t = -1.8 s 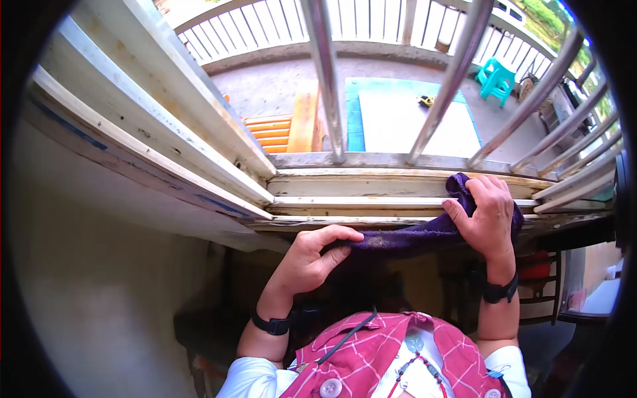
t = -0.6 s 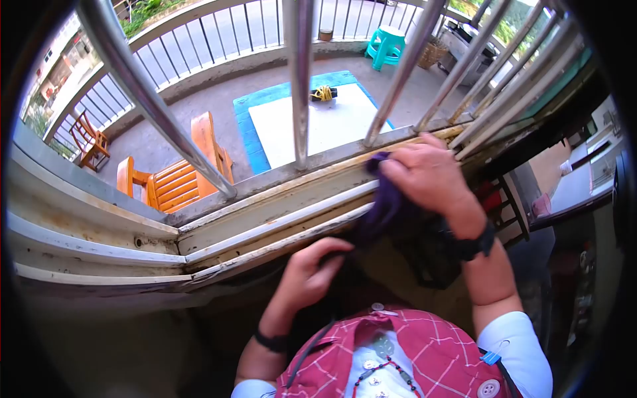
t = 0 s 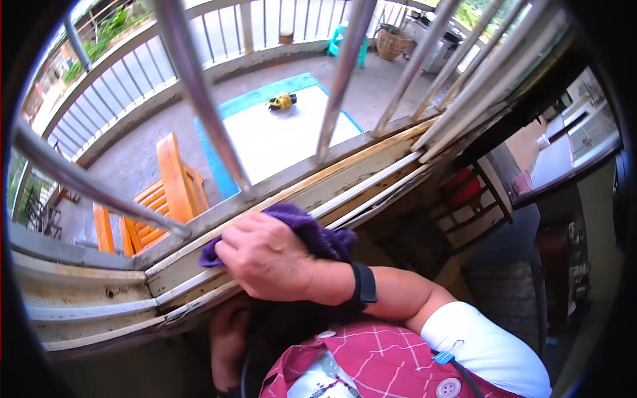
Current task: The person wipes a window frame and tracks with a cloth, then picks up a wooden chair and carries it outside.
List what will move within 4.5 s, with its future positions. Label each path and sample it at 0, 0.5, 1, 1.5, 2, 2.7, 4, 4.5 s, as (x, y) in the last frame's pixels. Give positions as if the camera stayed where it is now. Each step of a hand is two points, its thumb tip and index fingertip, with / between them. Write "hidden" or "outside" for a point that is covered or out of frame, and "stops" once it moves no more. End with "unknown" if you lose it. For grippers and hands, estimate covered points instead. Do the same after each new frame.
purple cloth: (304, 229) (437, 189) (393, 175) (399, 174) (392, 181) (393, 178) (383, 184) hidden
left hand: (248, 312)/(251, 300) (373, 262)/(386, 248) (343, 262)/(347, 250) (341, 265)/(348, 252) (340, 265)/(347, 253) (342, 267)/(347, 255) (342, 264)/(347, 254) (283, 292)/(286, 280)
right hand: (233, 264)/(234, 258) (472, 158)/(466, 151) (392, 177)/(407, 177) (398, 156)/(407, 143) (409, 187)/(402, 175) (393, 185)/(403, 179) (398, 184)/(397, 186) (294, 245)/(294, 245)

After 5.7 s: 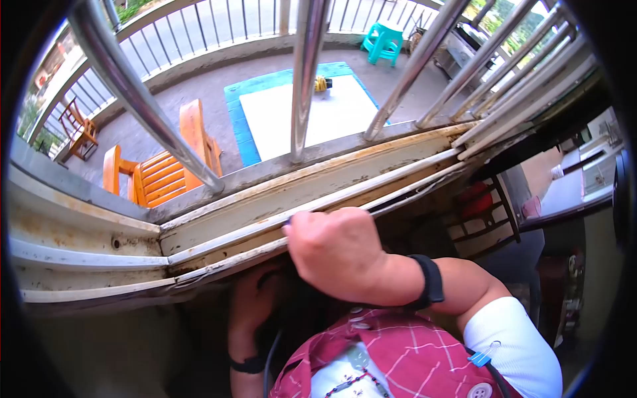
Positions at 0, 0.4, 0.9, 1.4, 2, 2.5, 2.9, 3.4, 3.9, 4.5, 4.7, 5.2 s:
purple cloth: (290, 223) (265, 248) (231, 284) (407, 219) (454, 167) (464, 189) (414, 199) (287, 287) (246, 310) (223, 285) (223, 289) (272, 301)
left hand: (276, 280)/(278, 268) (247, 308)/(245, 297) (251, 328)/(248, 315) (335, 274)/(334, 255) (420, 237)/(424, 221) (395, 273)/(399, 257) (374, 270)/(378, 252) (287, 284)/(282, 270) (251, 312)/(240, 298) (240, 303)/(231, 293) (246, 304)/(241, 296) (230, 317)/(208, 306)
right hand: (288, 232)/(307, 237) (195, 280)/(197, 276) (232, 265)/(237, 276) (434, 192)/(420, 200) (466, 161)/(468, 166) (476, 187)/(477, 185) (422, 204)/(428, 199) (281, 252)/(289, 243) (201, 277)/(209, 269) (191, 265)/(187, 267) (212, 280)/(202, 283) (327, 267)/(310, 261)

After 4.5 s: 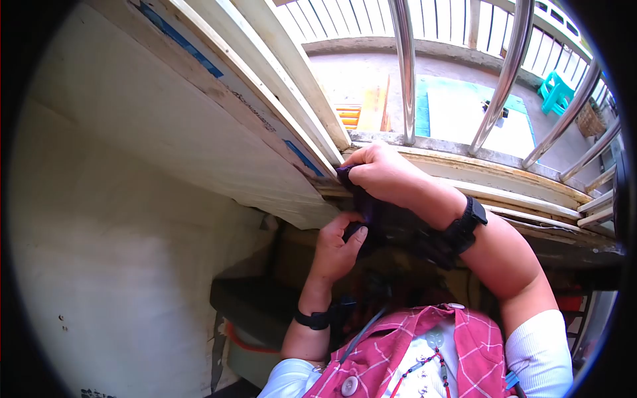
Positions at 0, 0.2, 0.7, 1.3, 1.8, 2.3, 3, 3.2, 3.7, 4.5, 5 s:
purple cloth: (364, 207) (364, 208) (394, 240) (374, 228) (383, 234) (358, 180) (318, 168) (322, 169) (332, 171) (350, 176) (373, 226)
left hand: (364, 231)/(363, 220) (369, 234)/(370, 226) (347, 237)/(337, 219) (358, 220)/(348, 221) (358, 220)/(349, 211) (370, 195)/(372, 197) (340, 191)/(346, 185) (346, 192)/(340, 180) (360, 202)/(361, 185) (368, 202)/(377, 188) (364, 194)/(372, 191)
right hand: (354, 175)/(346, 177) (368, 191)/(354, 192) (454, 232)/(444, 222) (430, 241)/(422, 210) (415, 245)/(423, 236) (354, 170)/(354, 161) (321, 167)/(329, 165) (331, 165)/(335, 162) (347, 182)/(345, 175) (353, 182)/(358, 167) (332, 176)/(333, 177)

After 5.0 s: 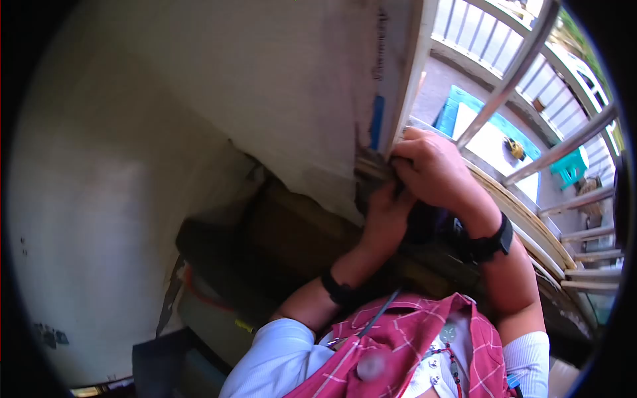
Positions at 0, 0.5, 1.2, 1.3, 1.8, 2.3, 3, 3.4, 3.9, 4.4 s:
purple cloth: (420, 219) (416, 220) (429, 235) (435, 240) (457, 258) (501, 292) (545, 274) (545, 313) (534, 315) (533, 302)
left hand: (418, 187)/(420, 185) (413, 181)/(414, 177) (418, 195)/(421, 183) (425, 199)/(428, 184) (454, 222)/(457, 206) (502, 266)/(508, 263) (533, 299)/(535, 295) (529, 321)/(532, 308) (531, 299)/(542, 300) (536, 283)/(543, 287)
right hand: (404, 162)/(400, 162) (399, 158)/(404, 159) (413, 179)/(414, 174) (421, 187)/(427, 182) (452, 204)/(448, 197) (515, 253)/(508, 238) (543, 283)/(544, 270) (547, 325)/(559, 315) (538, 329)/(543, 326) (535, 327)/(538, 324)

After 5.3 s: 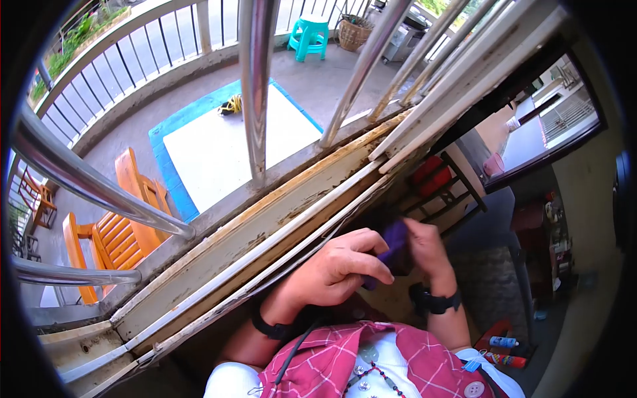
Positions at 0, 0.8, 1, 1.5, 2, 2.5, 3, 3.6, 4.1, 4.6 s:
purple cloth: (391, 249) (340, 215) (341, 217) (349, 266) (313, 247) (324, 247) (351, 230) (363, 223) (350, 219) (348, 219)
left hand: (361, 275)/(388, 280) (318, 301)/(341, 298) (313, 304)/(335, 298) (316, 315)/(280, 305) (259, 270)/(283, 245) (293, 273)/(290, 253) (319, 241)/(301, 255) (313, 230)/(296, 250) (307, 233)/(308, 230) (306, 241)/(313, 224)
right hand: (406, 229)/(395, 217) (346, 217)/(346, 193) (351, 206)/(352, 190) (387, 210)/(395, 207) (340, 200)/(347, 196) (343, 220)/(349, 209) (381, 209)/(389, 194) (391, 205)/(397, 198) (380, 204)/(361, 188) (381, 201)/(363, 189)

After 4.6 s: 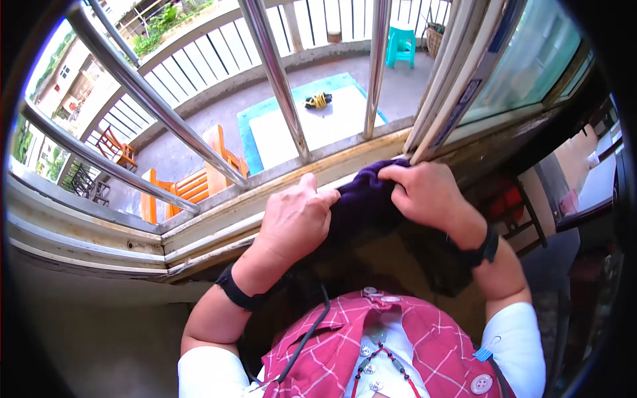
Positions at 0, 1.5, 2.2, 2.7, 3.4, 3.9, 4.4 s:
purple cloth: (364, 196) (319, 210) (256, 241) (202, 262) (222, 254) (310, 213) (368, 188)
left hand: (323, 205)/(335, 194) (283, 234)/(284, 217) (184, 270)/(188, 256) (176, 274)/(174, 262) (194, 254)/(192, 250) (290, 218)/(286, 218) (354, 206)/(344, 194)
right hand: (399, 188)/(386, 175) (327, 221)/(341, 193) (215, 255)/(221, 240) (230, 264)/(214, 250) (251, 246)/(243, 233) (340, 206)/(336, 192) (391, 183)/(385, 169)

